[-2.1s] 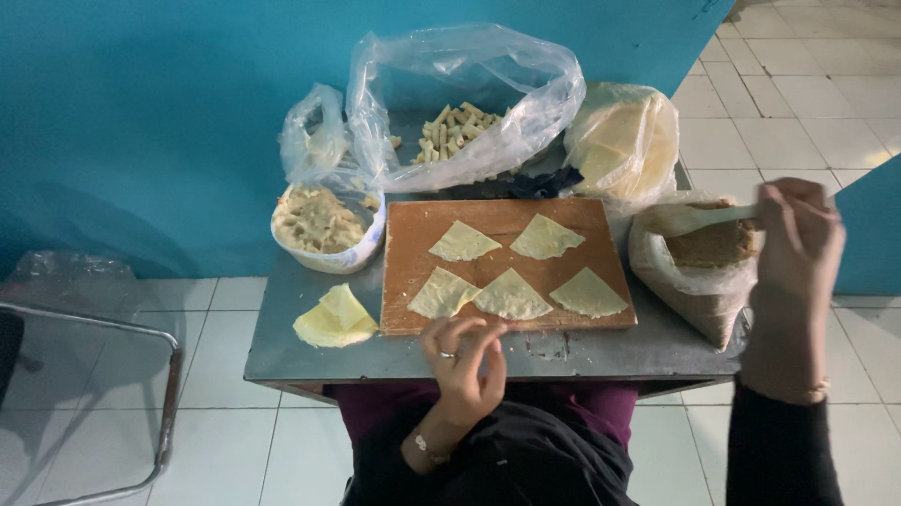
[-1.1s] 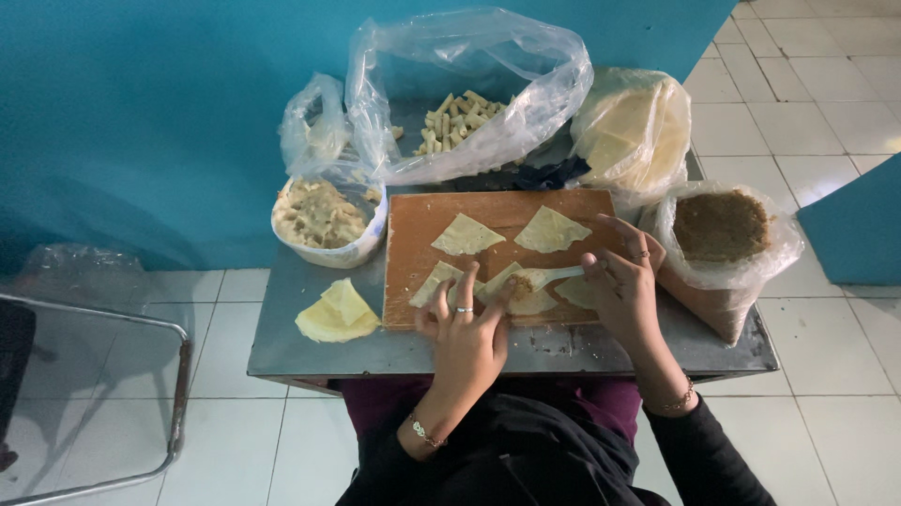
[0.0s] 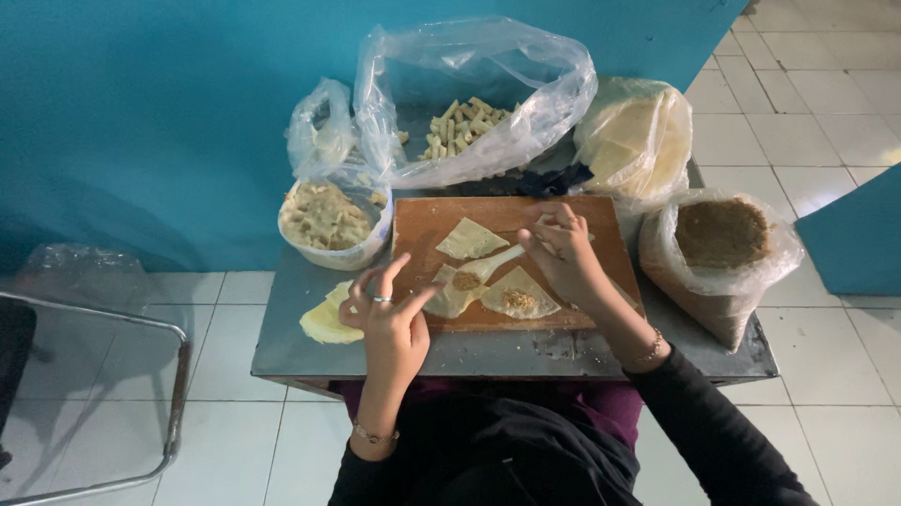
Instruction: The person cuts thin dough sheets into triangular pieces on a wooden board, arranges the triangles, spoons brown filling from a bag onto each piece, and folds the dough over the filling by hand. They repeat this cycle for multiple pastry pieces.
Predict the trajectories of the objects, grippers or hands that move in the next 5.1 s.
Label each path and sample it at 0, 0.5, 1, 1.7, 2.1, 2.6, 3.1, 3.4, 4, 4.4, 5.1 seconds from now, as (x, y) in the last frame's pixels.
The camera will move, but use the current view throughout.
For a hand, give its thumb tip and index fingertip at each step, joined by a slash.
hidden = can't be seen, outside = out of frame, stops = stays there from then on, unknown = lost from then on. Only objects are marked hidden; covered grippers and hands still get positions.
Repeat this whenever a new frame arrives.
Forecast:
white plastic spoon: (491, 263) (476, 270) (476, 267) (556, 254) (634, 277) (630, 293) (628, 298) (630, 296) (646, 286) (722, 254) (750, 220)
left hand: (412, 313)/(439, 291) (421, 318)/(447, 291) (425, 317)/(446, 294) (441, 297)/(442, 288) (436, 294)/(434, 288) stops
right hand: (521, 240)/(523, 238) (502, 254)/(500, 244) (504, 246)/(505, 246) (591, 235)/(589, 227) (677, 277)/(681, 264) (670, 309)/(677, 295) (662, 326)/(674, 315) (664, 322)/(672, 314) (699, 308)/(707, 314) (751, 248)/(763, 255) (814, 214)/(805, 223)

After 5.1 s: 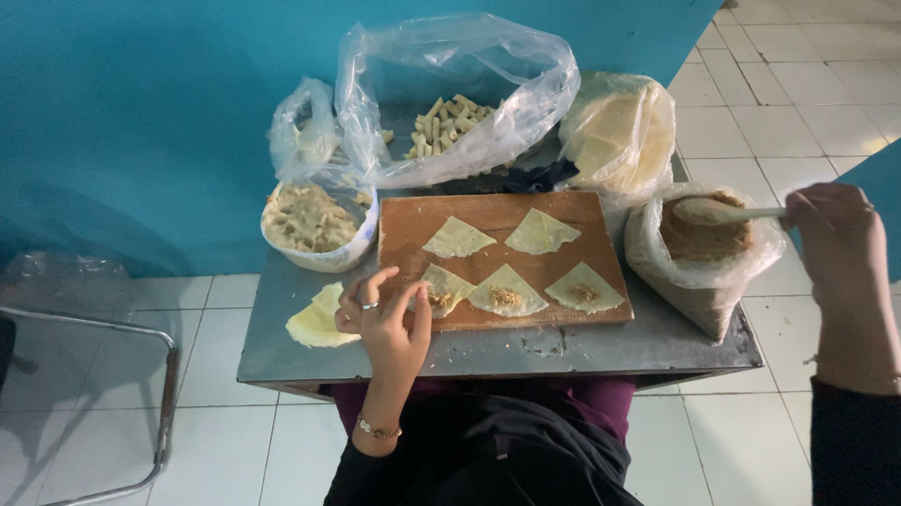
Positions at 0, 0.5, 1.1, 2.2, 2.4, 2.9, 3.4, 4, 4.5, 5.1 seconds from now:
white plastic spoon: (732, 212) (519, 204) (482, 216) (501, 202) (537, 200) (565, 217) (568, 227) (572, 228) (574, 225) (666, 217)
left hand: (423, 294)/(424, 289) (425, 265)/(429, 249) (422, 254)/(449, 225) (432, 258)/(457, 233) (461, 251)/(481, 227) (463, 260)/(477, 239) (450, 277)/(458, 262) (448, 272)/(455, 261) (452, 227)/(449, 229) (461, 266)/(455, 260)
right hand: (793, 205)/(784, 214) (551, 180)/(555, 194) (508, 196)/(509, 199) (535, 186)/(536, 182) (573, 185)/(578, 180) (603, 215)/(604, 206) (616, 235)/(616, 227) (620, 236)/(615, 222) (619, 237)/(616, 223) (709, 236)/(712, 219)

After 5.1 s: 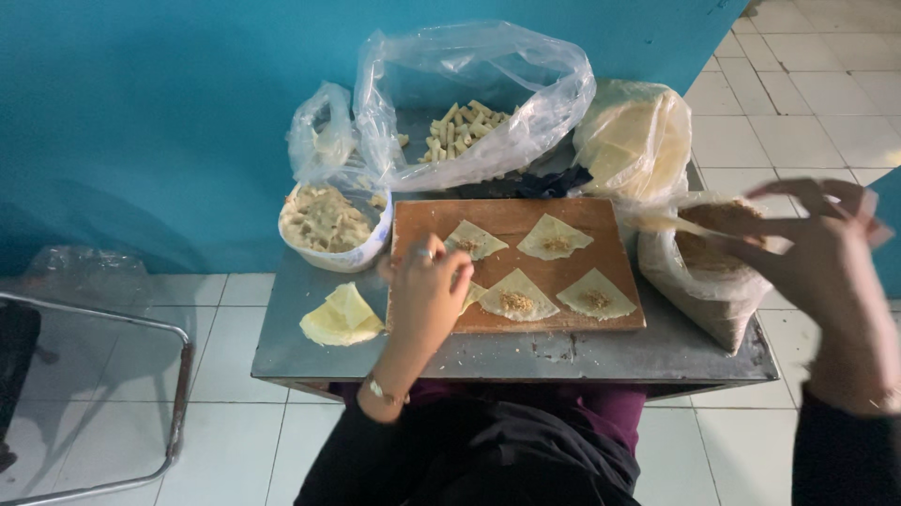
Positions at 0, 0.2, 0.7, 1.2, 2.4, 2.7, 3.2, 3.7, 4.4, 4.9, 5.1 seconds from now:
white plastic spoon: (683, 225) (730, 238) (719, 246) stops
left hand: (472, 270)/(467, 264) (480, 302)/(475, 290) (487, 303)/(482, 292) (479, 302)/(482, 288) (483, 307)/(481, 307) (468, 302)/(483, 297) (493, 302)/(502, 288) (506, 301)/(518, 279) (509, 306)/(512, 294) (505, 316)/(509, 309) (499, 319)/(506, 307)
right hand: (726, 246)/(730, 229) (772, 252)/(795, 250) (683, 254)/(709, 223) (558, 322)/(560, 307) (557, 316)/(559, 303) (555, 317)/(561, 303) (539, 321)/(543, 299) (531, 316)/(544, 295) (529, 319)/(533, 281) (528, 324)/(537, 281) (527, 327)/(525, 284)

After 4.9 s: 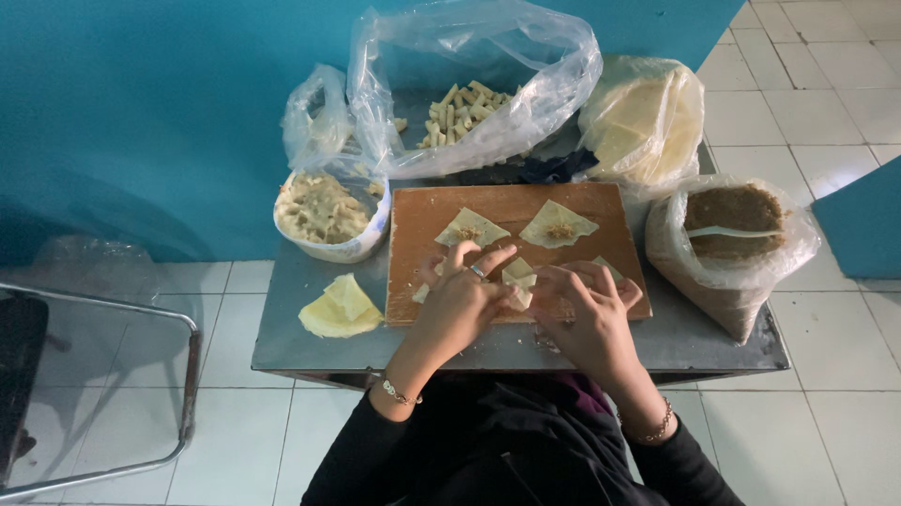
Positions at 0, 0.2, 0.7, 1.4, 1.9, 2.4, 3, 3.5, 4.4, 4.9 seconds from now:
triangular dough wrapper: (518, 284) (516, 283) (519, 279) (518, 278) (519, 280) (515, 277) (516, 274) (517, 271) (520, 264) (522, 260)
left hand: (509, 303)/(513, 296) (503, 305)/(510, 294) (514, 297)/(509, 290) (509, 288)/(506, 280) (512, 298)/(511, 296) (505, 295)/(507, 286) (502, 282)/(502, 282) (490, 288)/(498, 288) (500, 279)/(506, 272) (498, 272)/(511, 249)
right hand: (532, 311)/(542, 267) (531, 314)/(530, 270) (528, 302)/(535, 266) (525, 296)/(524, 284) (536, 290)/(534, 275) (524, 295)/(520, 287) (523, 293)/(517, 285) (524, 291)/(518, 280) (537, 282)/(530, 275) (539, 289)/(526, 265)

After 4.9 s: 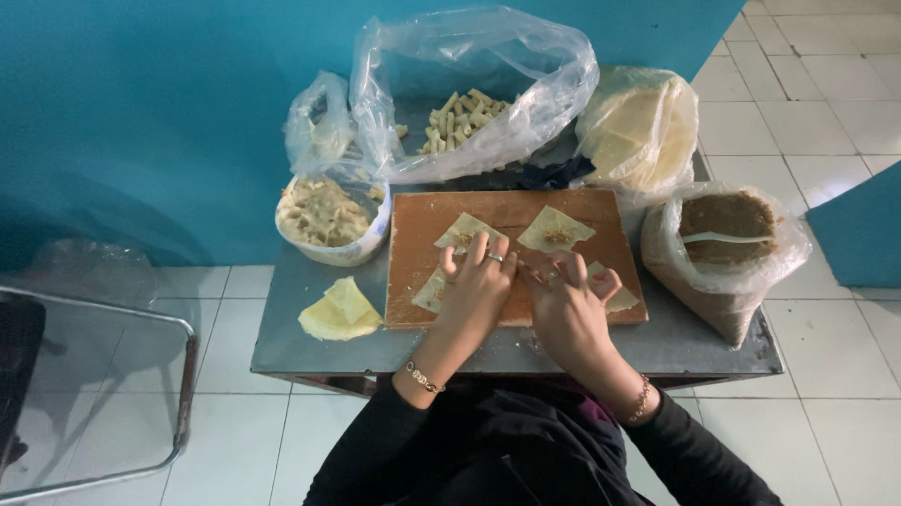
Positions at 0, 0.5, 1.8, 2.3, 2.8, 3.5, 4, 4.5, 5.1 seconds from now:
left hand: (496, 277)/(508, 254) (434, 280)/(433, 265) (418, 300)/(407, 298) (423, 307)/(416, 307) (424, 299)/(422, 303) (451, 294)/(451, 284) (454, 292)/(449, 287) (438, 292)/(437, 286) (357, 311)/(369, 318)
right hand: (536, 293)/(523, 269) (542, 273)/(526, 239) (512, 211)/(509, 206) (481, 288)/(491, 284) (486, 290)/(484, 273) (479, 287)/(477, 273) (472, 296)/(463, 255) (475, 299)/(458, 265) (476, 303)/(459, 273)

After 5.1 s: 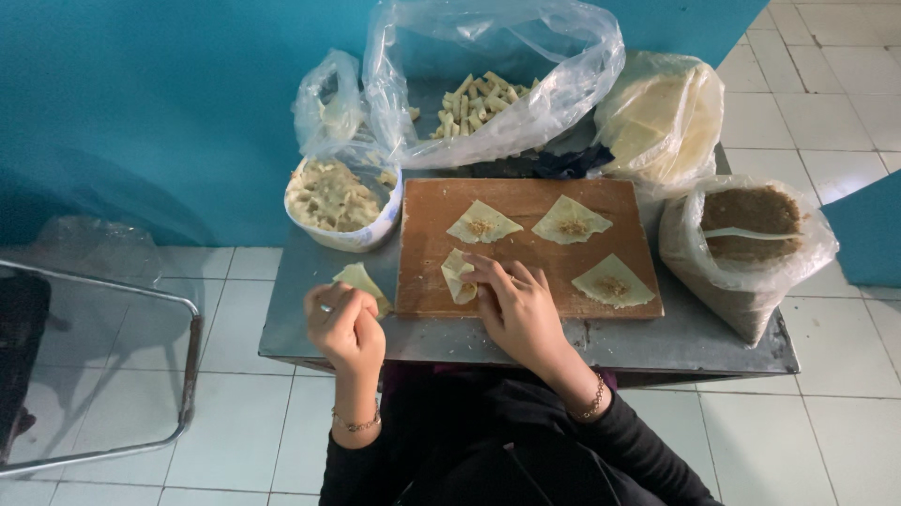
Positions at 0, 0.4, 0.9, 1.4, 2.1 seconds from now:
left hand: (362, 296)/(374, 303) (400, 271)/(395, 245) (440, 324)/(436, 319) (458, 301)/(458, 280) (453, 311)/(456, 286)

